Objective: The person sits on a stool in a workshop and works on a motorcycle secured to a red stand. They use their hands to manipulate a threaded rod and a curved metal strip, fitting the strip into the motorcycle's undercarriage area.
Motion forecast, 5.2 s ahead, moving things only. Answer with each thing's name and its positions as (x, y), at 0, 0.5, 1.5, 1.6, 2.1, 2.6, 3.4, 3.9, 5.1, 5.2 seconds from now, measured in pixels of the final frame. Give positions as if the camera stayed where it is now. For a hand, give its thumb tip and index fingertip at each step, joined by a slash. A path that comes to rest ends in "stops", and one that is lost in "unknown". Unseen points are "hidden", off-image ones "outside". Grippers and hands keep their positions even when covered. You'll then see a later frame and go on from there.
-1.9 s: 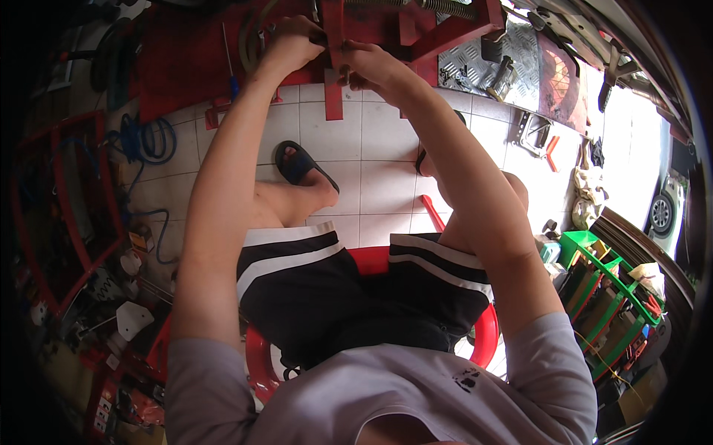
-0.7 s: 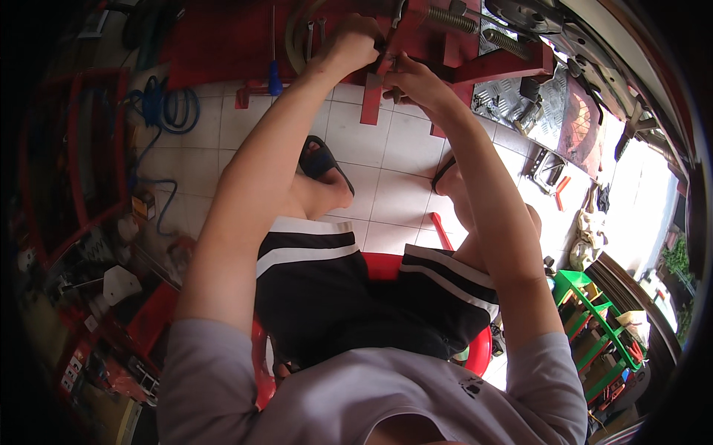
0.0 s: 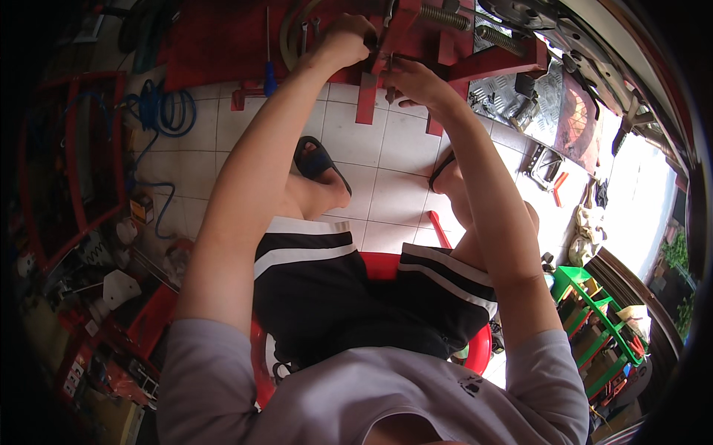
curved brass-colored metal strip with holes: (285, 39) (285, 39) (285, 39) (285, 39) (285, 39) (288, 28) (300, 87) (378, 206) (457, 136) (461, 133)
left hand: (364, 48)/(374, 40) (368, 48)/(372, 42) (350, 65)/(339, 62) (331, 56)/(326, 56) (279, 71)/(285, 75) (296, 68)/(287, 70) (228, 125)/(222, 142) (219, 224)/(212, 238) (287, 69)/(278, 75) (290, 64)/(281, 72)
right hand: (381, 83)/(380, 67) (385, 89)/(384, 66) (424, 113)/(413, 95) (420, 112)/(407, 92) (418, 108)/(409, 90) (417, 109)/(409, 89) (409, 96)/(402, 75) (401, 81)/(371, 76) (425, 63)/(411, 58) (428, 61)/(413, 58)

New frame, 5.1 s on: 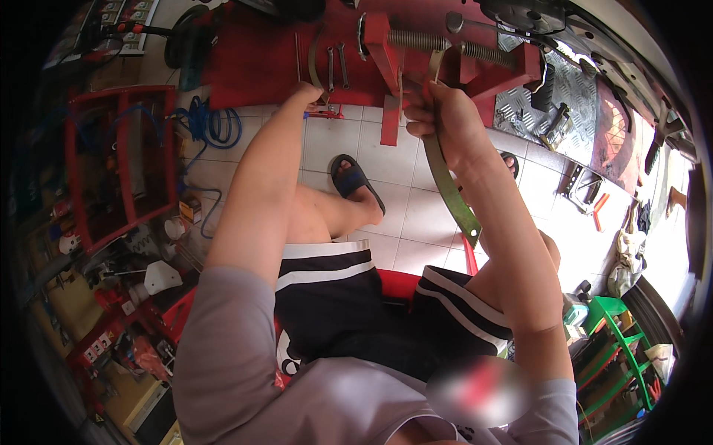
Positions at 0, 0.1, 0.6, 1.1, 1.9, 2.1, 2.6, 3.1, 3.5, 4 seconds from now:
curved brass-colored metal strip with holes: (437, 161) (440, 158) (437, 155) (441, 151) (445, 157) (447, 156) (448, 155) (432, 272) (434, 162) (411, 154)
curved brass-colored metal strip: (313, 58) (313, 58) (303, 59) (310, 67) (304, 70) (315, 66) (316, 66) (316, 76) stops
left hand: (323, 90)/(316, 96) (326, 85)/(319, 92) (308, 84)/(310, 86) (311, 89)/(313, 102) (302, 86)/(304, 93) (312, 85)/(312, 92) (320, 89)/(322, 94) (320, 52)/(322, 60) (390, 78)/(402, 78) (420, 82)/(421, 83)
right hand: (430, 85)/(415, 82) (432, 83)/(417, 81) (433, 82)/(412, 75) (440, 78)/(421, 75) (437, 75)/(418, 72) (439, 75)/(421, 72) (438, 72)/(418, 75) (406, 97)/(390, 100) (422, 99)/(408, 97) (422, 96)/(399, 112)

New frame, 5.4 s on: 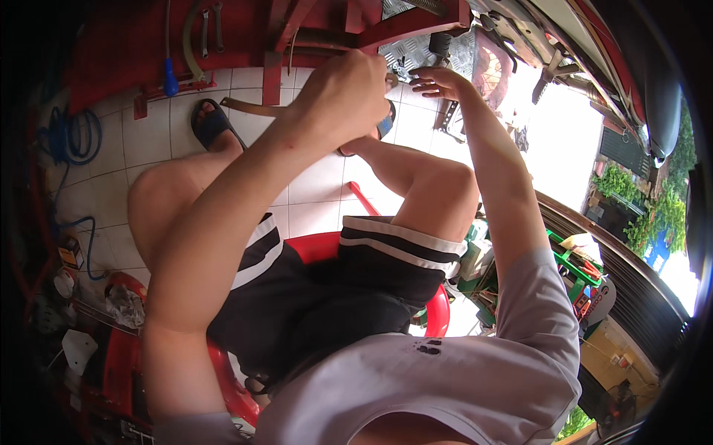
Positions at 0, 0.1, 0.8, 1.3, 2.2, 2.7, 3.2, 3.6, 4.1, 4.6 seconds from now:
curved brass-colored metal strip with holes: (292, 112) (284, 138) (299, 147) (307, 154) (300, 140) (305, 137) (288, 129) (279, 133) stops
left hand: (384, 86)/(368, 83) (374, 114)/(369, 111) (381, 152)/(381, 148) (389, 147)/(386, 143) (420, 93)/(416, 95) (424, 84)/(413, 99) (392, 146)/(379, 142) (371, 150)/(366, 143) (380, 149)/(366, 145) (377, 147)/(366, 144)
right hand: (418, 72)/(409, 74) (410, 76)/(406, 77) (395, 68)/(396, 64) (398, 61)/(402, 58) (439, 91)/(440, 78) (435, 92)/(434, 78) (415, 89)/(414, 92) (387, 64)/(384, 58) (397, 52)/(397, 51) (396, 70)/(403, 72)

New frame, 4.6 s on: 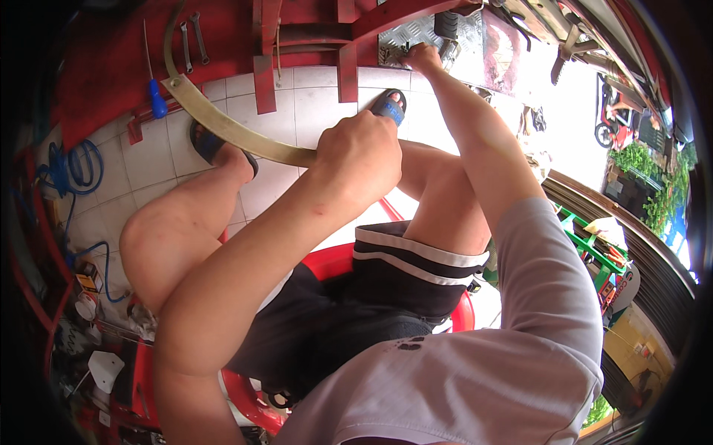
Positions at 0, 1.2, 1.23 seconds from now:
curved brass-colored metal strip with holes: (267, 149) (245, 139) (244, 138)
left hand: (385, 153)/(372, 149) (372, 128)/(357, 125) (372, 126)/(357, 122)

